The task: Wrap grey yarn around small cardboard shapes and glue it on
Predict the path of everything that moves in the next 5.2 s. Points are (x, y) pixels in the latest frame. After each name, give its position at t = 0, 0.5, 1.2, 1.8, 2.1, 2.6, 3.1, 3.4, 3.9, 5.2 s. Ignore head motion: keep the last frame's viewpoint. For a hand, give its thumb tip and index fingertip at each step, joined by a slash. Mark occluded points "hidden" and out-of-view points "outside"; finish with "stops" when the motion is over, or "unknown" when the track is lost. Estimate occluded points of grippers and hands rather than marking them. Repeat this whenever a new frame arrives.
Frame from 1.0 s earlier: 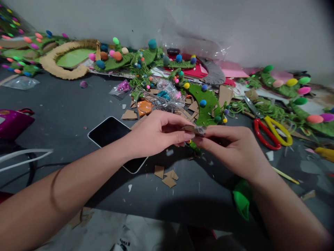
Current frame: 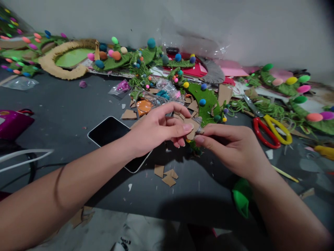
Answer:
small cardboard star: (192, 128) (195, 126) (186, 123) (183, 120) (189, 124) (187, 125) (189, 129) (187, 125) (189, 122) (188, 132)
grey yarn strand: (200, 130) (202, 128) (195, 122) (195, 125) (196, 124) (194, 128) (195, 128) (191, 130) (195, 126) (194, 133)
left hand: (194, 127)/(189, 118) (197, 129)/(196, 129) (193, 120)/(190, 126) (191, 119)/(186, 123) (194, 123)/(191, 128) (192, 122)/(188, 127) (189, 130)/(190, 132) (189, 127)/(188, 129) (191, 120)/(189, 122) (189, 137)/(188, 135)
right hand: (195, 139)/(197, 146) (197, 134)/(197, 141) (201, 130)/(197, 129) (201, 129)/(197, 131) (197, 134)/(194, 115) (197, 135)/(193, 133) (196, 127)/(194, 131) (196, 135)/(191, 134) (204, 137)/(193, 130) (193, 133)/(192, 139)

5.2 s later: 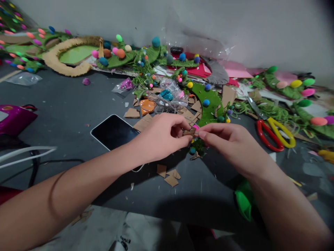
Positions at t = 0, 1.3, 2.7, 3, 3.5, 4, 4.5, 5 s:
small cardboard star: (192, 132) (192, 138) (192, 135) (188, 123) (193, 141) (188, 124) (192, 139) (188, 124)
grey yarn strand: (198, 134) (198, 135) (195, 137) (192, 128) (201, 140) (192, 129) (199, 139) (192, 129)
left hand: (193, 138)/(191, 135) (195, 141)/(191, 145) (193, 136)/(189, 141) (192, 121)/(189, 125) (196, 140)/(194, 142) (191, 123)/(188, 126) (195, 137)/(194, 138) (193, 122)/(190, 125)
right hand: (198, 133)/(196, 140) (201, 135)/(196, 134) (199, 139)/(196, 144) (202, 138)/(192, 133) (201, 138)/(195, 142) (198, 137)/(192, 136) (201, 138)/(194, 140) (200, 138)/(193, 135)

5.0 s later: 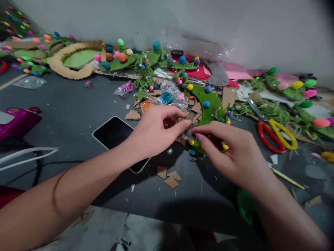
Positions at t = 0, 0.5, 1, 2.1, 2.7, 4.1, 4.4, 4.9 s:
small cardboard star: (188, 125) (193, 131) (188, 128) (189, 130) (191, 137) (191, 143) (192, 140) (189, 136)
grey yarn strand: (192, 130) (200, 133) (192, 130) (193, 132) (197, 139) (197, 146) (197, 145) (191, 143)
left hand: (192, 124)/(189, 127) (196, 130)/(195, 133) (188, 128)/(187, 130) (188, 132)/(188, 134) (193, 137)/(193, 138) (191, 142)/(197, 140) (189, 145)/(191, 136) (190, 139)/(198, 137)
right hand: (199, 139)/(193, 136) (203, 136)/(194, 139) (197, 139)/(193, 140) (198, 138)/(194, 139) (199, 139)/(193, 141) (200, 143)/(198, 147) (201, 142)/(200, 146) (197, 144)/(196, 146)

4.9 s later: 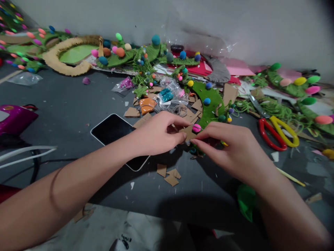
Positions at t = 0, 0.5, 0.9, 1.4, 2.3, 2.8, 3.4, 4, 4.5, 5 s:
small cardboard star: (189, 134) (189, 146) (195, 138) (189, 123) (188, 140) (191, 130) (189, 127) (191, 142) (194, 131) (189, 130)
grey yarn strand: (191, 141) (195, 142) (199, 133) (191, 130) (193, 137) (197, 134) (190, 134) (198, 134) (201, 131) (191, 137)
left hand: (190, 136)/(199, 135) (190, 142)/(192, 144) (191, 135)/(196, 133) (189, 121)/(192, 118) (188, 136)/(188, 138) (192, 128)/(193, 125) (187, 126)/(189, 126) (191, 140)/(192, 139) (197, 129)/(196, 126) (189, 128)/(192, 128)
right hand: (197, 142)/(197, 144) (198, 140)/(198, 143) (200, 133)/(199, 139) (198, 138)/(190, 137) (198, 137)/(194, 139) (198, 133)/(195, 140) (194, 138)/(190, 137) (205, 135)/(199, 135) (202, 134)/(199, 139) (196, 141)/(191, 140)

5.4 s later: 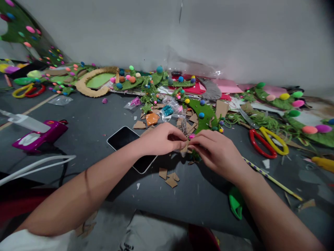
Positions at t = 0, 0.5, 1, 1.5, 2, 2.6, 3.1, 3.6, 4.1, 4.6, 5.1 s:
small cardboard star: (185, 148) (188, 147) (185, 134) (185, 147) (188, 147) (184, 136) (183, 144) (184, 141) (183, 139) (184, 147) (186, 136)
left hand: (187, 146)/(189, 144) (187, 144)/(189, 142) (186, 131)/(186, 129) (187, 146)/(189, 144) (187, 146)/(188, 145) (186, 134)/(186, 130) (182, 142)/(185, 143) (185, 141)/(186, 139) (184, 135)/(184, 135) (185, 145)/(184, 146) (187, 133)/(185, 131)

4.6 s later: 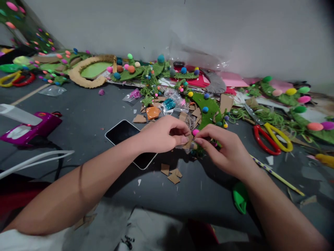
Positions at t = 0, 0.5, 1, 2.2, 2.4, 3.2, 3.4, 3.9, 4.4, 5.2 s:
small cardboard star: (188, 143) (190, 131) (187, 138) (186, 141) (186, 141) (186, 136) (186, 138) (189, 147) (191, 153) (191, 145)
grey yarn strand: (194, 140) (195, 136) (192, 138) (193, 139) (193, 139) (191, 139) (192, 139) (195, 146) (198, 149) (193, 142)
left hand: (189, 140)/(188, 141) (191, 128)/(190, 126) (187, 135)/(188, 136) (184, 138)/(187, 139) (186, 139)/(187, 140) (186, 133)/(186, 134) (187, 137)/(187, 139) (191, 144)/(192, 144) (192, 151)/(190, 135) (194, 152)/(190, 131)
right hand: (197, 141)/(196, 142) (196, 141)/(195, 144) (197, 142)/(195, 143) (197, 142)/(194, 143) (198, 140)/(195, 142) (195, 143)/(193, 144) (195, 143)/(193, 143) (197, 144)/(197, 149) (199, 147)/(198, 151) (194, 144)/(195, 150)

